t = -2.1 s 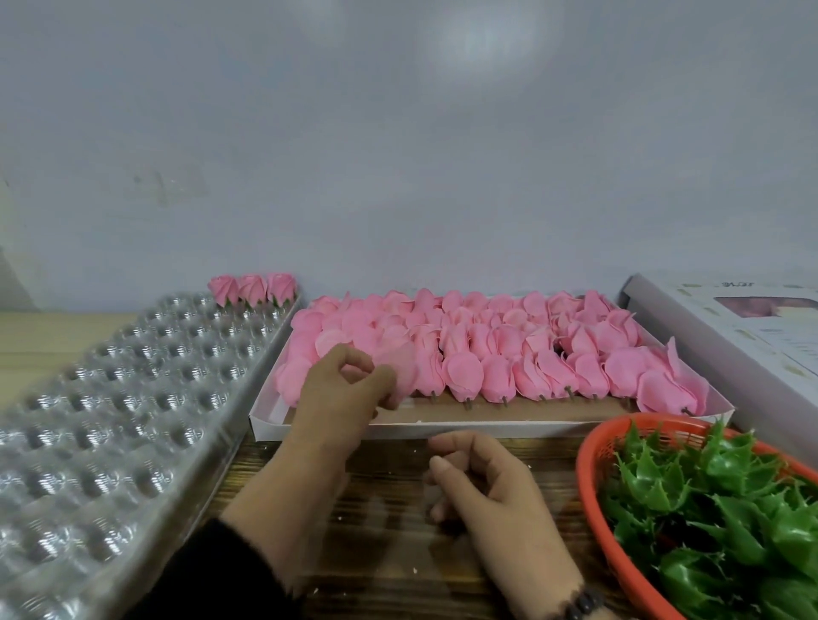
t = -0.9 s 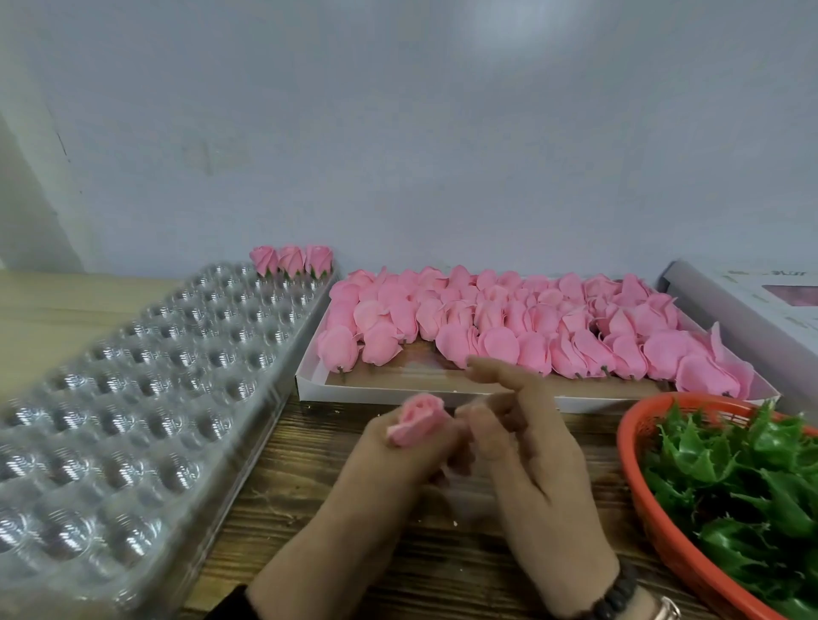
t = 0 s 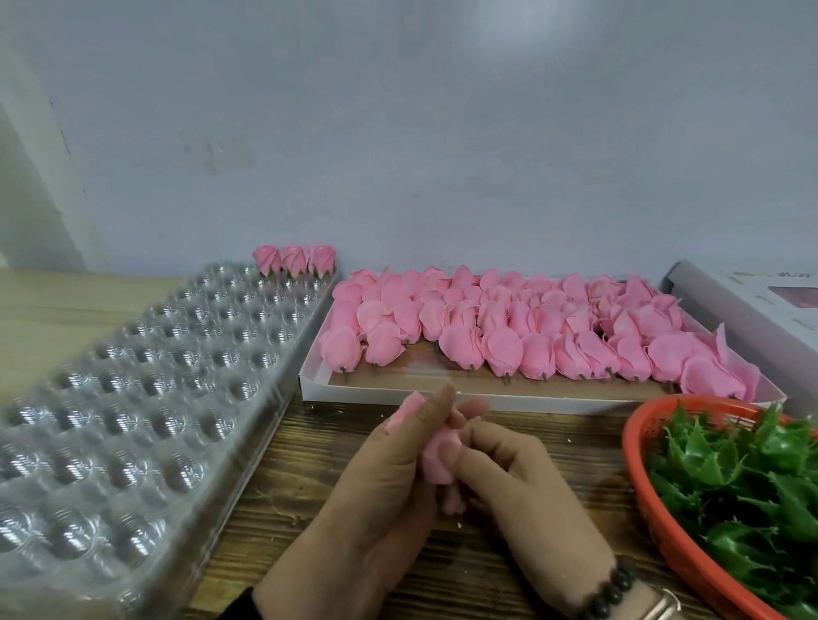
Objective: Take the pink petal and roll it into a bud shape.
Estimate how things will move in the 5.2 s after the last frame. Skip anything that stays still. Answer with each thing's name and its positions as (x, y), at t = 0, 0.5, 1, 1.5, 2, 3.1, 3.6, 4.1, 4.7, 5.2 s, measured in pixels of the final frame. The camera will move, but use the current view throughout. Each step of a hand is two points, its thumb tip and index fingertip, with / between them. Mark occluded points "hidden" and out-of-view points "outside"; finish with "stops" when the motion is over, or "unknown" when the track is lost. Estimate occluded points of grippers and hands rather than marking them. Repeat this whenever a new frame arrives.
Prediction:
pink foam rose bud: (427, 437) (433, 443) (444, 465) (443, 448) hidden hidden hidden hidden (474, 412) (456, 423)
left hand: (478, 397)/(463, 430) (468, 469)/(449, 350) (485, 516)/(438, 349) (473, 474)/(447, 357) unknown
right hand: (421, 445)/(425, 474) (423, 479)/(411, 411) (431, 489)/(417, 445) (448, 449)/(456, 452) unknown

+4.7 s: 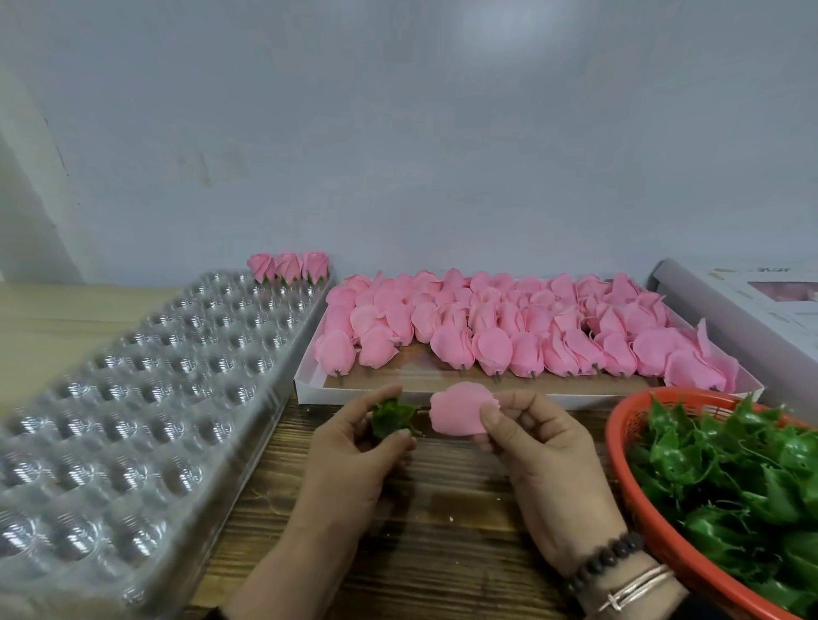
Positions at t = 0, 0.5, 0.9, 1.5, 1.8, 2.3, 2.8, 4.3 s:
pink foam rose bud: (461, 409) (445, 420) (440, 430) (437, 433) (426, 451) (426, 450) (373, 426) (384, 428)
green plastic calyx: (392, 417) (405, 426) (409, 430) hidden hidden hidden (412, 450) (426, 455)
left hand: (411, 436)/(410, 387) (430, 449)/(421, 387) (439, 461)/(438, 385) (453, 462)/(452, 399) (446, 458)/(421, 469) (446, 456)/(455, 466) (412, 394)/(442, 405) (432, 388)/(422, 452)
right hand: (483, 419)/(480, 410) (456, 423)/(461, 421) (443, 433)/(448, 426) (437, 437)/(442, 419) (420, 454)/(422, 451) (414, 447)/(400, 433) (395, 485)/(410, 436) (396, 482)/(410, 446)

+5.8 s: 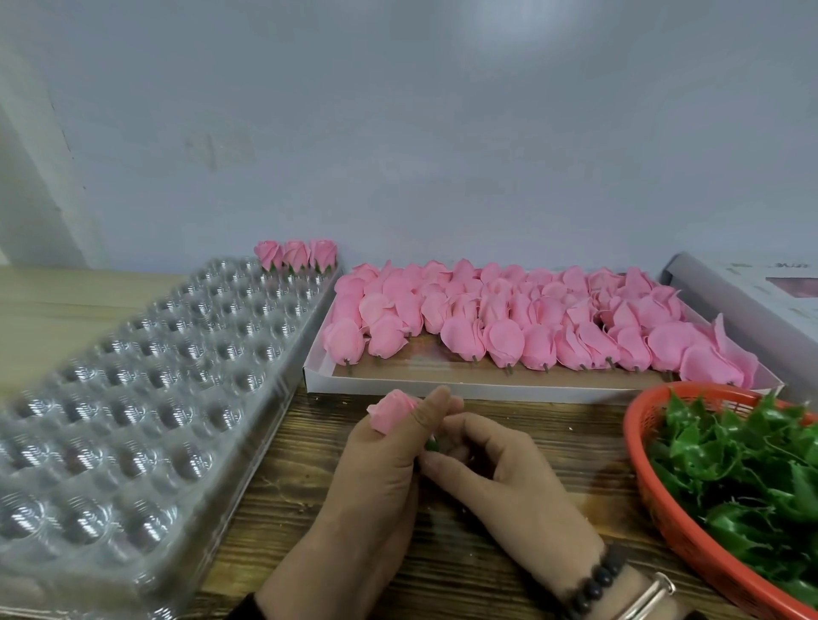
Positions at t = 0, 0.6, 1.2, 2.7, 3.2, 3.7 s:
pink foam rose bud: (395, 413) (436, 438) (440, 454) (459, 432) (444, 438) (445, 450)
left hand: (454, 401)/(468, 412) (464, 448)/(442, 336) (472, 470)/(452, 339) (477, 449)/(467, 441) (488, 472)/(446, 350) (490, 468)/(486, 473)
right hand: (409, 457)/(410, 446) (422, 469)/(403, 406) (421, 467)/(431, 464) (448, 435)/(458, 435) (442, 438)/(454, 439) (459, 415)/(438, 397)

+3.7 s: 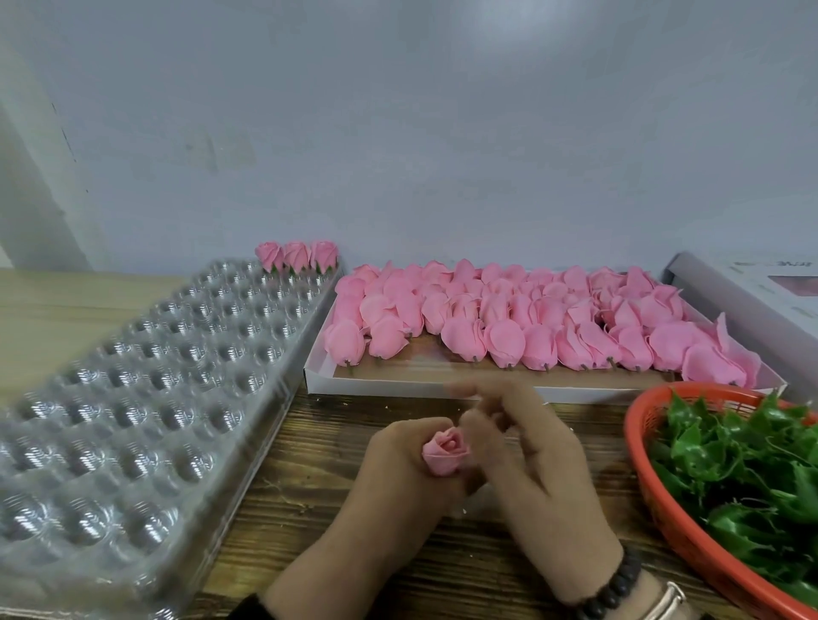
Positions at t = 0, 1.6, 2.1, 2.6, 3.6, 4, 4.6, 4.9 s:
pink foam rose bud: (445, 451) (470, 468) (463, 469) (474, 475) (465, 449) (470, 466) (472, 452) (422, 421)
left hand: (490, 469)/(487, 474) (482, 473)/(496, 421) (495, 450)/(520, 464) (520, 498)/(528, 487) (513, 456)/(524, 470) (499, 440)/(532, 453) (501, 453)/(504, 470) (479, 421)/(483, 433)
right hand: (459, 416)/(438, 399) (419, 458)/(384, 420) (454, 420)/(413, 407) (418, 468)/(383, 408) (423, 498)/(418, 394) (466, 416)/(417, 400) (419, 477)/(408, 393) (424, 471)/(432, 380)

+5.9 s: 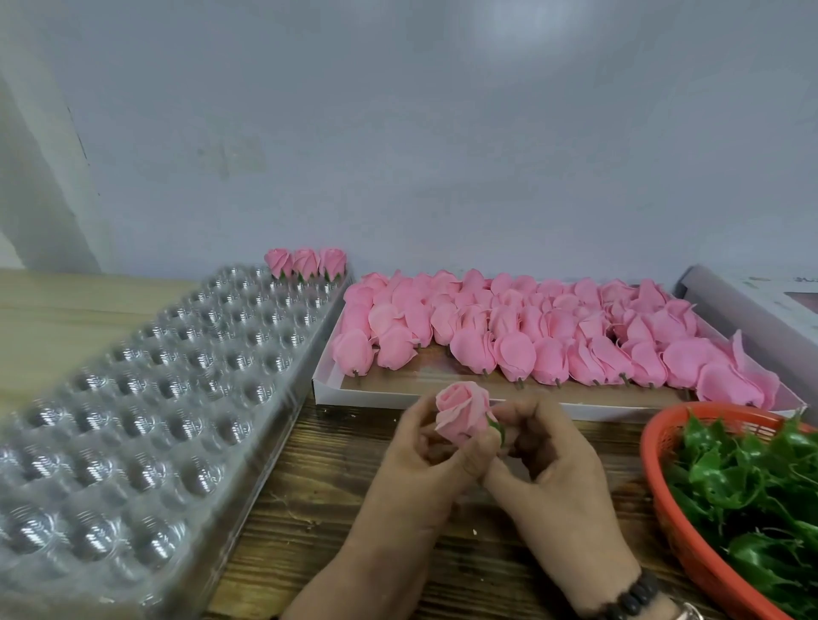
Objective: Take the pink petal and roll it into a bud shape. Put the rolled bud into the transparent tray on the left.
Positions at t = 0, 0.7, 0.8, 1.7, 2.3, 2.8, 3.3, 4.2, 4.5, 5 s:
pink foam rose bud: (463, 412) (440, 412) (403, 344) hidden hidden (256, 262) stops
green plastic calyx: (495, 432) (477, 437) (440, 367) hidden hidden hidden hidden hidden hidden hidden
pink foam rose bud: (396, 346) (396, 346) (396, 346) (396, 346) (396, 346) (396, 346) (396, 346) (420, 320) (445, 390) (476, 420)
left hand: (508, 445)/(473, 393) (484, 442)/(473, 414) (450, 373)/(440, 347) unknown
right hand: (450, 454)/(473, 416) (450, 476)/(464, 421) (458, 459)/(477, 406) unknown

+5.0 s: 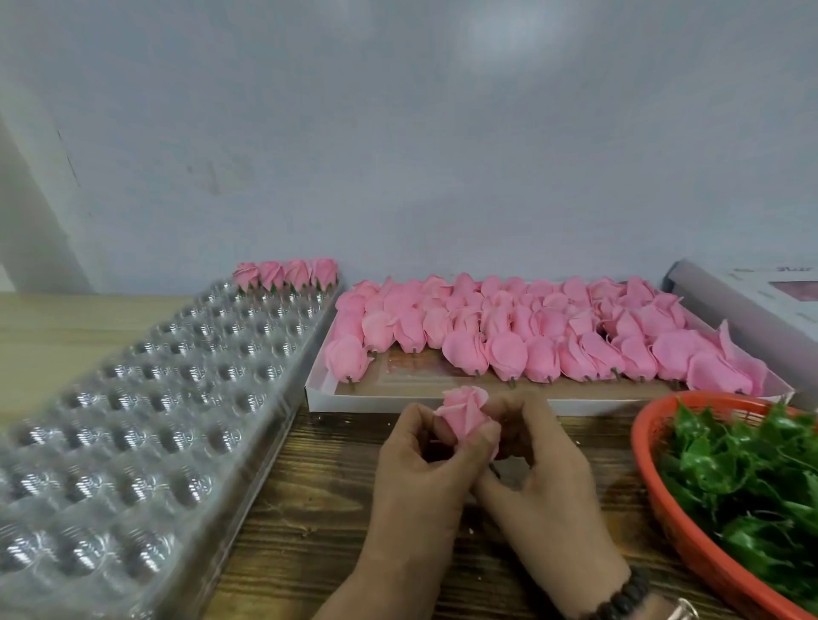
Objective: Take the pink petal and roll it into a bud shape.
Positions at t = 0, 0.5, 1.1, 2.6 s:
pink foam rose bud: (467, 417) (443, 423) (424, 437) (457, 448)
left hand: (502, 433)/(463, 441) (491, 426)/(514, 424) (487, 418)/(486, 422) (498, 491)/(454, 348)
right hand: (450, 447)/(470, 413) (446, 456)/(442, 433) (420, 475)/(433, 463) (454, 447)/(460, 439)

